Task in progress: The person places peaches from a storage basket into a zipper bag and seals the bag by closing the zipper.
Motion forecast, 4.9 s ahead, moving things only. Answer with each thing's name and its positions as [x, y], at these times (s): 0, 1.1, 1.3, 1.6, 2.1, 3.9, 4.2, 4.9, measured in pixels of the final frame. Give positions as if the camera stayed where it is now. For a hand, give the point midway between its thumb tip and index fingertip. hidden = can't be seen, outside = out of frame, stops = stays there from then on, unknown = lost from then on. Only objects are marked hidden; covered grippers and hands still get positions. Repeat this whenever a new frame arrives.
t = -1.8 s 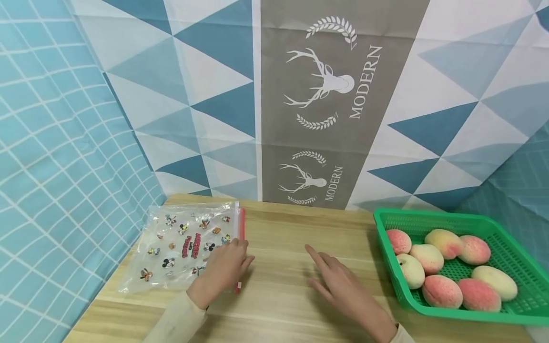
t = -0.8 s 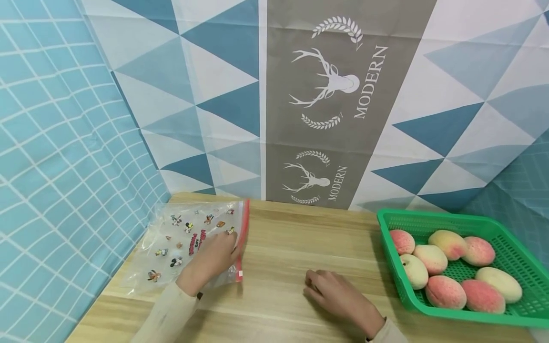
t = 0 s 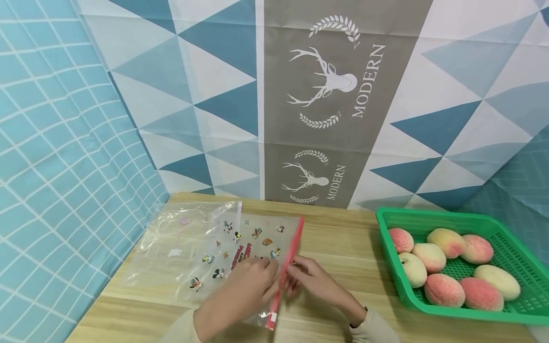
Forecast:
cartoon-printed bag with red zipper: [243, 262] [258, 272] [258, 266] [257, 261] [254, 272] [246, 274] [244, 273] [248, 271]
round pink peach: [444, 291] [444, 291] [444, 291] [444, 291] [444, 291] hidden [443, 279] [444, 244]
left hand: [270, 282] [269, 255] [257, 245] [244, 243] [256, 248] [252, 253] [251, 252] [256, 251]
right hand: [279, 270] [294, 279] [299, 274] stops

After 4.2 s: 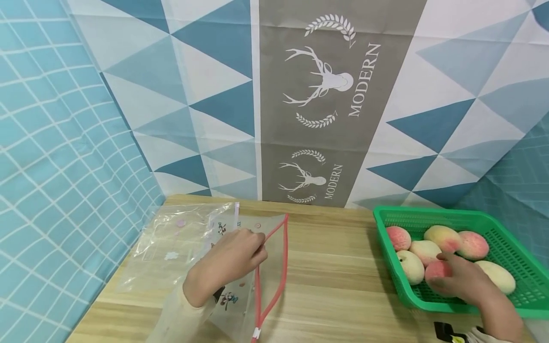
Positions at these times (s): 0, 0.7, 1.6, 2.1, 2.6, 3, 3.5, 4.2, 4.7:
cartoon-printed bag with red zipper: [244, 275] [247, 273] [260, 276] [266, 279] [270, 277] [277, 276] [277, 263] [281, 264] [292, 269]
round pink peach: [441, 276] [442, 241] [370, 248] [319, 270] [306, 286] [303, 294] [294, 279] [272, 274] [265, 283]
left hand: [250, 254] [255, 252] [265, 261] [271, 267] [273, 267] [269, 262] [266, 255] [259, 242] [276, 246]
right hand: [432, 267] [438, 234] [366, 250] [324, 272] [296, 291] [289, 297] [296, 283] [302, 275] [312, 271]

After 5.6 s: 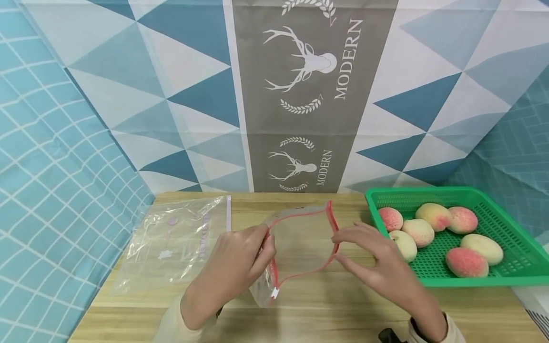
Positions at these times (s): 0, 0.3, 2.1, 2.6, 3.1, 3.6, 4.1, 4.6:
oval pink and cream peach: [467, 263] [467, 263] hidden [452, 254] [447, 248] [449, 237] [453, 226] [440, 220]
left hand: [258, 249] [265, 251] [272, 253] stops
right hand: [333, 250] [378, 228] unknown

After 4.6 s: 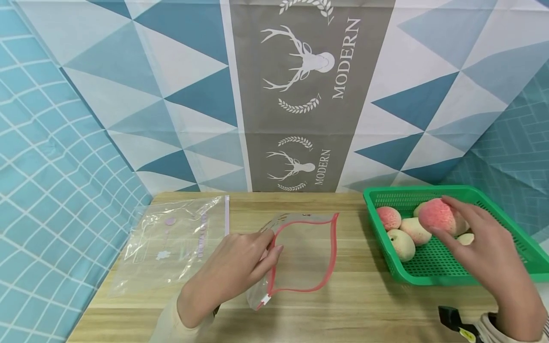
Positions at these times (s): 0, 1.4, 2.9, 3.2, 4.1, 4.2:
cartoon-printed bag with red zipper: [288, 259] [289, 261] [296, 256] [297, 253] [302, 262] [302, 262]
oval pink and cream peach: [438, 218] [320, 261] [287, 261] [291, 263] [291, 270] [291, 269]
right hand: [437, 215] [317, 272] [316, 253] [315, 252] [387, 218] [396, 215]

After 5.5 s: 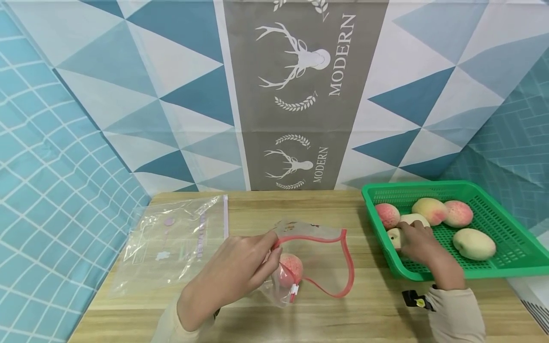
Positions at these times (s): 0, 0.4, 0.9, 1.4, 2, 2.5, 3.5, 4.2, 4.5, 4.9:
cartoon-printed bag with red zipper: [300, 262] [300, 262] [299, 262] [300, 263] [301, 263] [302, 263] [293, 260] [294, 258] [290, 252] [291, 252]
cream peach with blush and dark stem dimple: [399, 239] [400, 241] [403, 235] [411, 228] [407, 227] [362, 259] [305, 261] [300, 253] [299, 247] [302, 246]
left hand: [269, 255] [268, 255] [268, 254] [268, 255] [269, 255] [270, 255] [273, 257] [267, 251] [257, 238] [257, 235]
right hand: [393, 239] [395, 242] [402, 236] [410, 226] [402, 229] [359, 266] [300, 269] [307, 256] [306, 255] [308, 262]

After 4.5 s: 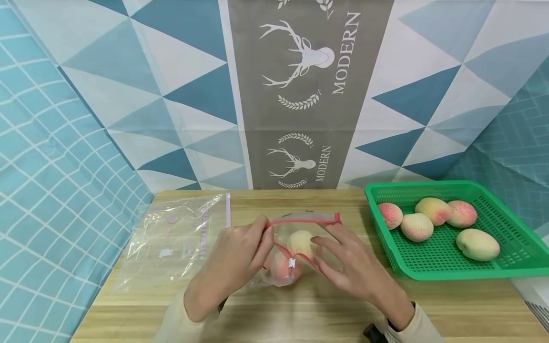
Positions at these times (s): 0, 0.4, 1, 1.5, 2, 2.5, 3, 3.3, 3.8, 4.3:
cartoon-printed bag with red zipper: [293, 251] [294, 251] [289, 252] [297, 265] [294, 266] [298, 270] stops
round pink peach: hidden hidden [257, 271] [258, 277] [260, 284] [261, 288] stops
oval pink and cream peach: [283, 266] [288, 268] [290, 270] [289, 284] [292, 288] [293, 290] stops
cream peach with blush and dark stem dimple: [302, 246] [305, 245] [307, 243] [312, 267] stops
left hand: [261, 237] [261, 234] [257, 229] [274, 244] [266, 236] [271, 243] [270, 245] [272, 246] stops
right hand: [309, 254] [311, 260] [315, 258] [316, 291] [317, 278] [383, 229] [440, 213] [455, 214] [471, 226] [469, 242]

